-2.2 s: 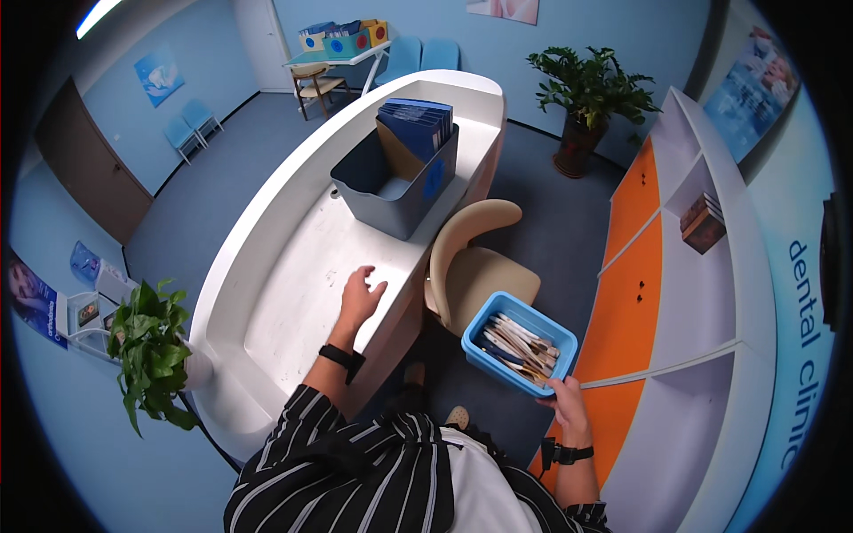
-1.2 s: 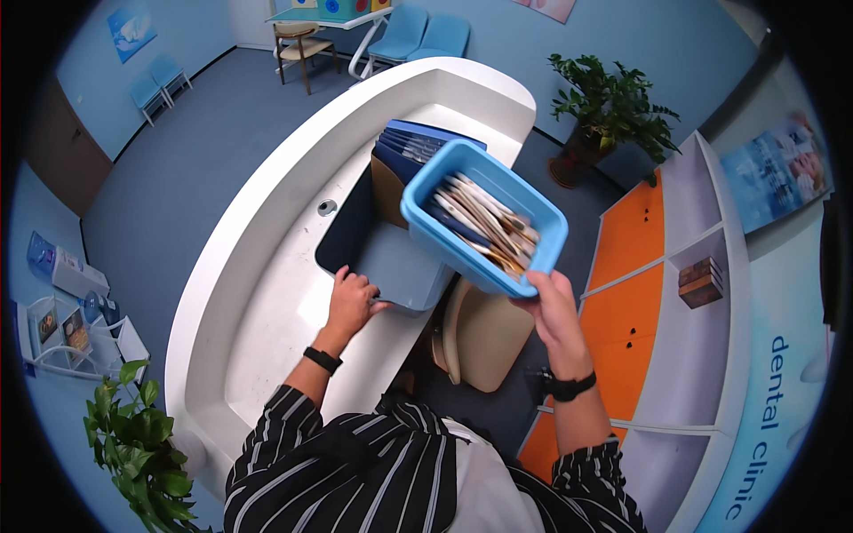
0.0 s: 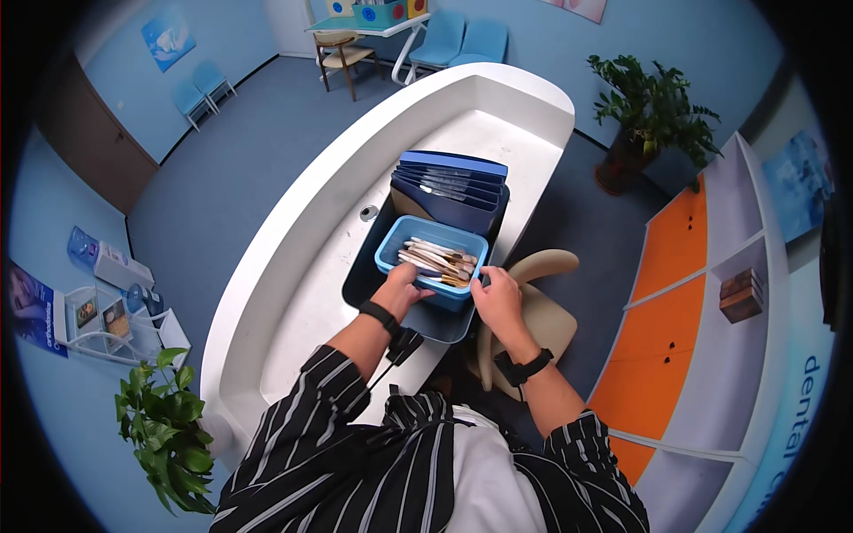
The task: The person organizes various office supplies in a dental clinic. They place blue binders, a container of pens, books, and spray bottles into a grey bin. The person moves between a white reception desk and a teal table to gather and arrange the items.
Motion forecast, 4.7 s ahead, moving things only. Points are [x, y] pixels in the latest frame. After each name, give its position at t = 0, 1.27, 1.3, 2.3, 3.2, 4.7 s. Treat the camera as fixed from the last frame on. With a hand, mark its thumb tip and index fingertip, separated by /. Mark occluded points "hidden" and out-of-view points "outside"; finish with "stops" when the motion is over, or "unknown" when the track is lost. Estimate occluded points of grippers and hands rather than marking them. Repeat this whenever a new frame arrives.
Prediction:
left hand: [418, 264]/[425, 256] [416, 281]/[420, 279] [418, 278]/[421, 276] [391, 287]/[400, 281] [595, 406]/[598, 400] [631, 401]/[631, 395]
right hand: [473, 279]/[481, 268] [469, 311]/[480, 309] [469, 311]/[480, 309] [575, 347]/[584, 329] [575, 504]/[586, 500] [606, 492]/[615, 487]

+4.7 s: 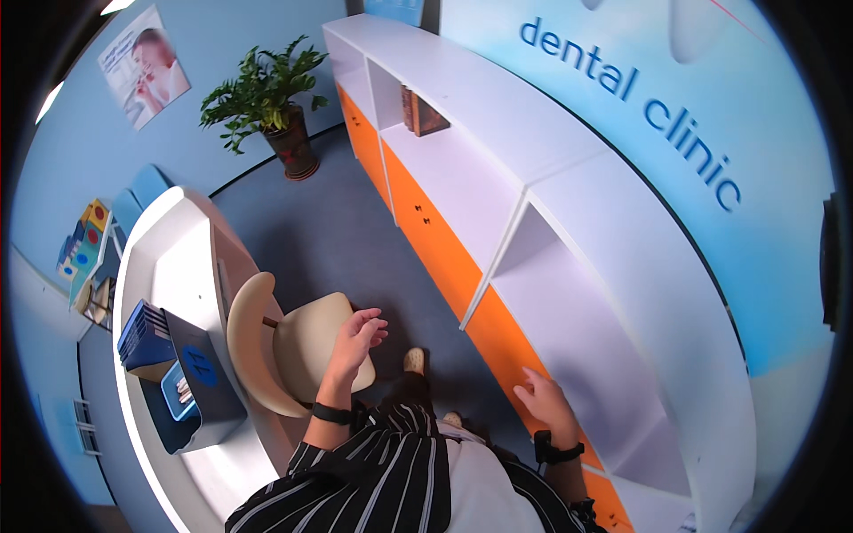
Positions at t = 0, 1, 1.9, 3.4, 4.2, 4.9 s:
pair of maroon and orange books: [425, 113] [425, 113] [405, 104] [428, 220] [363, 411] [317, 470]
book with painted portrait cover: [408, 108] [408, 108] hidden [438, 204] [401, 414] [351, 490]
left hand: [375, 320]/[380, 313] [346, 172]/[349, 174] [416, 93]/[418, 91] [420, 224]/[448, 233] [396, 397]/[417, 428] [360, 471]/[365, 496]
right hand: [517, 389]/[527, 369] [426, 180]/[436, 168] [434, 135]/[448, 126] [417, 225]/[434, 252] [359, 396]/[359, 416] [324, 454]/[316, 460]

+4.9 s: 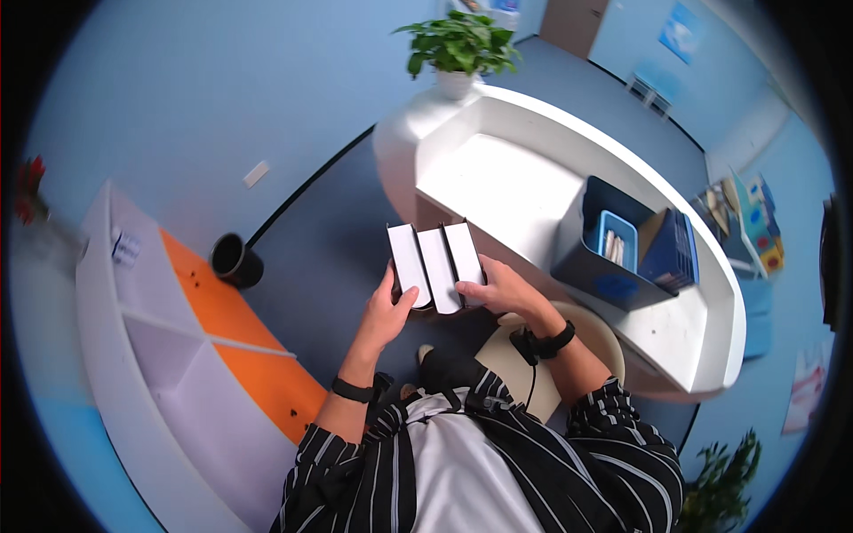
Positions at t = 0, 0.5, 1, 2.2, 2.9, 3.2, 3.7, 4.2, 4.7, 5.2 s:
pair of maroon and orange books: [452, 266] [540, 200] [541, 210] [580, 151] [610, 202] [596, 215] [598, 227] stops
book with painted portrait cover: [408, 265] [507, 190] [512, 202] [510, 219] [517, 218] [518, 216] [539, 182] [635, 228] [630, 244] [641, 227]
left hand: [414, 289]/[398, 259] [506, 233]/[489, 192] [516, 201]/[498, 191] [521, 215]/[506, 187] [527, 211]/[511, 186] [528, 210]/[512, 184] [521, 154]/[516, 145] [610, 197]/[599, 187] [592, 223]/[596, 221] [562, 196]/[563, 198]
right hand: [459, 287]/[467, 267] [536, 220]/[541, 216] [533, 208]/[550, 204] [563, 208]/[601, 177] [591, 239]/[619, 215] [586, 253]/[610, 231] [632, 244]/[640, 246] [652, 253]/[653, 260] [647, 284]/[652, 287] [624, 242]/[626, 239]

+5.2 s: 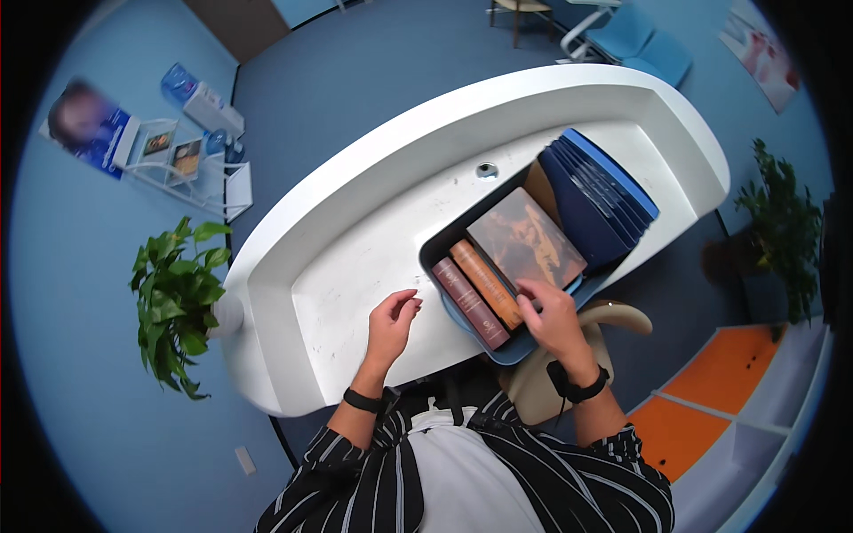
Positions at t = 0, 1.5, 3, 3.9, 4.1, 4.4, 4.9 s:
left hand: [411, 301]/[415, 293] outside outside outside outside outside outside
right hand: [523, 299]/[522, 284] [271, 505]/[262, 503] outside outside outside outside outside

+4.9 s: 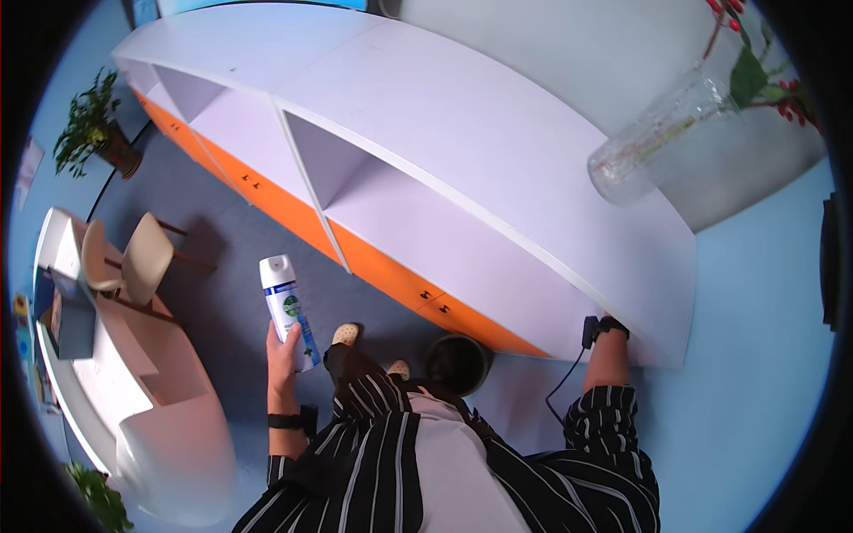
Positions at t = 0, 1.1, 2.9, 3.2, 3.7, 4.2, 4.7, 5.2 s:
white disinfectant spray can: [289, 313] [178, 300] [83, 324] [71, 339] [54, 341] [51, 326] stops
white and blue disinfectant spray can: hidden [223, 246] [176, 197] [125, 217] [60, 239] [39, 275] [49, 306] [61, 317]
left hand: [296, 325]/[293, 315] [188, 317]/[205, 290] [98, 336]/[105, 339] [86, 348]/[91, 355] [62, 348]/[66, 350] [55, 328]/[61, 344] [64, 330]/[60, 350] [64, 319]/[64, 330]
right hand: [608, 282]/[619, 272] [229, 219]/[250, 184] [175, 199]/[167, 171] [126, 219]/[118, 193] [62, 234]/[57, 208] [40, 273]/[33, 252] [49, 313]/[41, 311] [65, 310]/[56, 318]

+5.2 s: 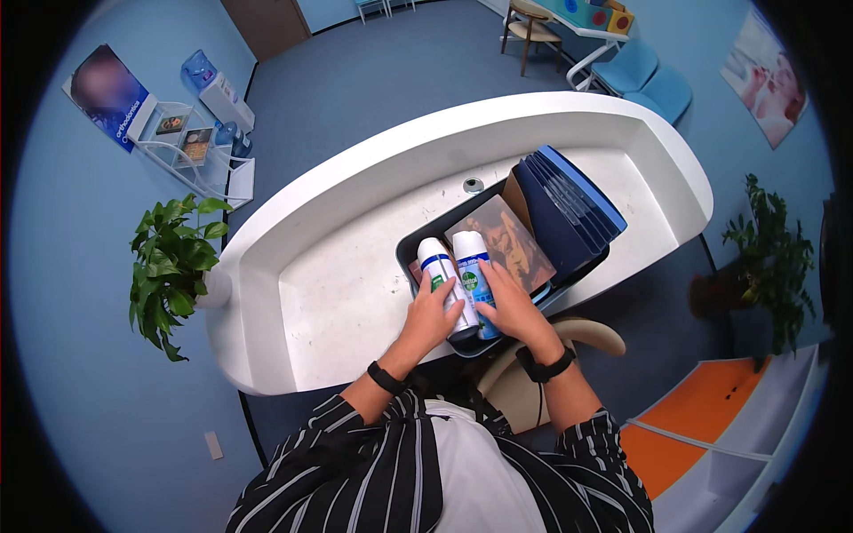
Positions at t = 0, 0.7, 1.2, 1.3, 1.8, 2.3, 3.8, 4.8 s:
grey plastic bin: [496, 264] [496, 264] [491, 267] [488, 268] [463, 281] [459, 288] [460, 296] [456, 272]
light blue container of pens: [523, 306] [523, 306] [517, 310] [511, 314] [484, 328] [478, 343] [485, 348] [511, 303]
pair of maroon and orange books: [416, 270] hidden hidden hidden hidden hidden [366, 296] hidden
book with painted portrait cover: [507, 243] [507, 243] [501, 252] [495, 258] [464, 270] [461, 281] [470, 283] [458, 259]
white disinfectant spray can: [446, 286] [441, 289] [437, 289] [428, 288] [398, 304] [387, 308] [390, 308] [423, 330]
white and blue disinfectant spray can: [477, 282] [465, 271] [462, 273] [454, 276] [420, 291] [414, 299] [425, 304] [433, 311]
left hand: [461, 303]/[452, 279] [435, 302]/[427, 273] [412, 303]/[407, 282] [400, 301]/[401, 290] [363, 315]/[367, 317] [350, 319]/[349, 328] [358, 330]/[354, 337] [418, 375]/[417, 381]
right hand: [480, 307]/[485, 261] [590, 264]/[588, 256] [594, 264]/[602, 251] [592, 272]/[597, 259] [582, 262]/[567, 263] [567, 272]/[554, 267] [555, 275]/[543, 269] [515, 208]/[495, 201]

